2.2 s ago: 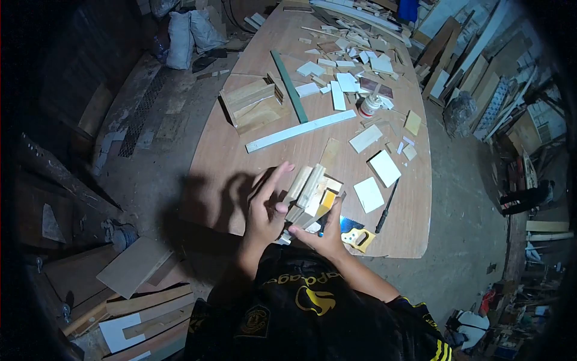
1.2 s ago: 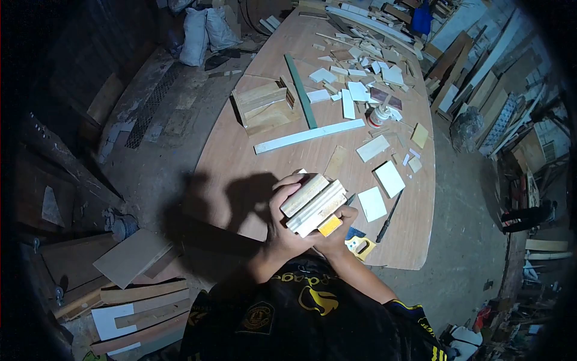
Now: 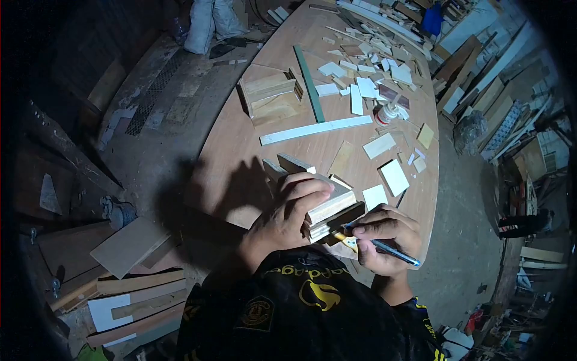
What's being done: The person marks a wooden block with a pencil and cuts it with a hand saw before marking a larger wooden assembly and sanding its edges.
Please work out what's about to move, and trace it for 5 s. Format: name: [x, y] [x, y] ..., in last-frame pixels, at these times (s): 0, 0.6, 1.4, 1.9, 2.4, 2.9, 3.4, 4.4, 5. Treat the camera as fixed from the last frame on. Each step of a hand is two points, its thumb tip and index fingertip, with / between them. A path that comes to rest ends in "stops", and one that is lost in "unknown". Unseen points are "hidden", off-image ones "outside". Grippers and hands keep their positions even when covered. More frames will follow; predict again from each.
plywood assembly with two prongs: [320, 200] [302, 188] [286, 194] [283, 193] [283, 199] [293, 204] [303, 206] [307, 207] [310, 209]
dark pencil with blue end: [383, 246] [372, 229] [338, 225] [337, 223] [315, 212] [319, 206] [329, 207] [334, 207] [336, 210]
left hand: [331, 228]/[331, 193] [326, 228]/[329, 196] [287, 208]/[281, 182] [292, 205]/[287, 188] [295, 218]/[291, 200] [297, 219]/[288, 193] [304, 224]/[297, 193] [309, 228]/[302, 193] [307, 231]/[305, 195]
right hand: [349, 241]/[358, 231] [337, 231]/[344, 218] [323, 221]/[321, 214] [322, 216]/[320, 212] [302, 211]/[313, 209] [301, 209]/[315, 200] [306, 213]/[320, 203] [311, 211]/[324, 203] [312, 215]/[323, 206]

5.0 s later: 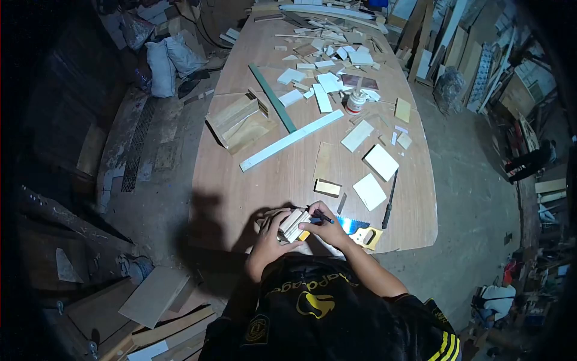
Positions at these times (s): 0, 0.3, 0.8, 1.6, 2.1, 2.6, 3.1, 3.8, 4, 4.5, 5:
plywood assembly with two prongs: [293, 225] [295, 228] [288, 216] [265, 205] [244, 206] stops
dark pencil with blue end: [322, 217] [319, 219] [373, 205] [358, 207] [344, 229] [309, 224] [294, 241] [304, 198] [309, 198] [305, 201] [341, 215]
small flat metal blade: [342, 204] [342, 204] [342, 204] [342, 204] [342, 204] [342, 204] [342, 198] [346, 201] [355, 192] [349, 190] [371, 203]
left hand: [299, 244]/[287, 212] [298, 248]/[289, 208] [296, 231]/[280, 202] [276, 214]/[268, 187] [267, 206]/[262, 182] [303, 205]/[301, 205] [290, 212]/[292, 220] [300, 209]/[307, 212] [305, 212]/[312, 212] [304, 206]/[315, 214] [340, 220]/[347, 220]
right hand: [300, 228]/[309, 216] [302, 227]/[307, 214] [375, 201]/[367, 197] [376, 206]/[359, 203] [341, 225]/[336, 220] [314, 220]/[318, 218] [333, 199]/[338, 201] [346, 205]/[352, 203] [354, 196]/[350, 195] [342, 194]/[344, 178] [370, 216]/[369, 189]

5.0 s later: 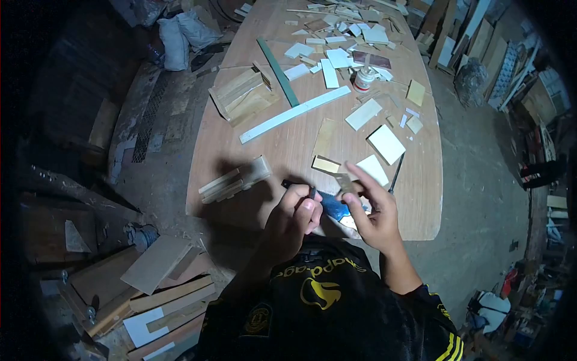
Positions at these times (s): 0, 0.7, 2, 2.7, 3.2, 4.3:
dark pencil with blue end: [311, 195] [331, 208] [326, 205] [328, 209] [319, 202] [324, 206]
small flat metal blade: [346, 185] [348, 227] [330, 232] [343, 177] [333, 227] [351, 193]
left hand: [308, 200]/[319, 201] [332, 218]/[340, 219] [323, 218]/[338, 228] [328, 216]/[339, 229] [320, 216]/[332, 222] [321, 206]/[331, 216]
right hand: [345, 200]/[347, 170] [351, 208]/[355, 207] [345, 221]/[341, 215] [349, 179]/[354, 170] [344, 215]/[343, 215] [353, 184]/[359, 190]

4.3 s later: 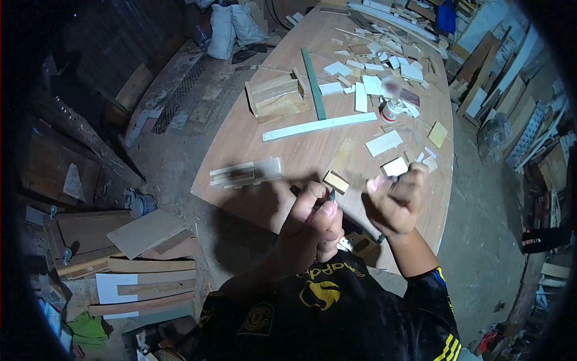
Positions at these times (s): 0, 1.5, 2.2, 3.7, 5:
dark pencil with blue end: [331, 198] [323, 194] [322, 197] [318, 193] [319, 193]
small flat metal blade: [359, 182] [354, 164] [326, 194] [346, 175] [326, 201]
left hand: [328, 197]/[335, 210] [325, 203]/[321, 198] [327, 202]/[326, 210] [316, 196]/[316, 210] [307, 202]/[323, 217]
right hand: [361, 188]/[365, 190] [360, 172]/[364, 169] [339, 200]/[336, 197] [360, 177]/[353, 184] [337, 202]/[339, 206]

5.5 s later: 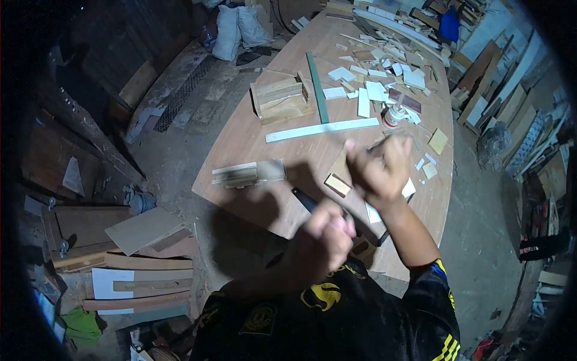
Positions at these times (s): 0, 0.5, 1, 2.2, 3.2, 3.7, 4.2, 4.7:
dark pencil with blue end: [343, 218] hidden hidden [308, 218] [243, 222] [266, 178] [299, 184] [303, 184]
small flat metal blade: [337, 139] [338, 201] [327, 205] [323, 206] [322, 190] [325, 194] stops
left hand: [340, 218]/[343, 230] [322, 198]/[330, 215] [326, 212]/[326, 214] [320, 218]/[313, 208] [235, 204]/[239, 205] [259, 163]/[264, 162] [266, 181]/[266, 152] [271, 182]/[272, 159]
right hand: [350, 156]/[351, 152] [350, 202]/[350, 205] [340, 210]/[342, 215] [329, 211]/[332, 212] [324, 193]/[329, 187] [267, 193]/[268, 186] [303, 187]/[302, 184] [317, 179]/[312, 183]

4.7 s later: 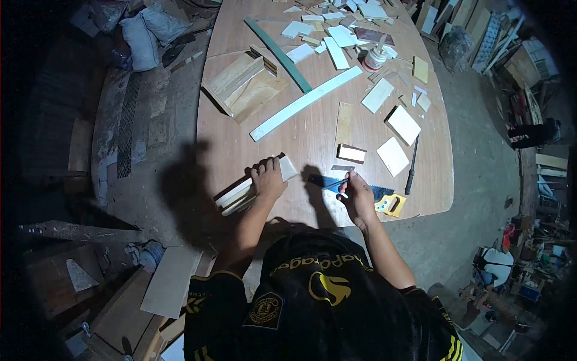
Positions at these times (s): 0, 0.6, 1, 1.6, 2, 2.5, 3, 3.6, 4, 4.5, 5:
plywood assembly with two prongs: [258, 183] [277, 191] [279, 196] [275, 198] [271, 193] [260, 172] [259, 189] [255, 215] [252, 214] stops
dark pencil with blue end: [338, 183] [339, 168] [313, 178] [325, 174] [336, 170] [359, 162] [396, 276] [386, 282] [381, 276] stops
left hand: [284, 183]/[273, 158] [282, 208]/[283, 175] [284, 214]/[288, 183] [261, 209]/[281, 209] [267, 199]/[278, 191] [264, 198]/[236, 171] [298, 248]/[223, 214] [309, 280]/[222, 262] unknown
right hand: [351, 172]/[346, 178] [341, 161]/[329, 167] [298, 175]/[303, 178] [287, 193]/[289, 197] [285, 195]/[299, 191] [357, 176]/[349, 174] [378, 281]/[358, 280] [347, 291]/[353, 284] [339, 284]/[347, 277] [334, 281]/[344, 274] [339, 283]/[346, 272]

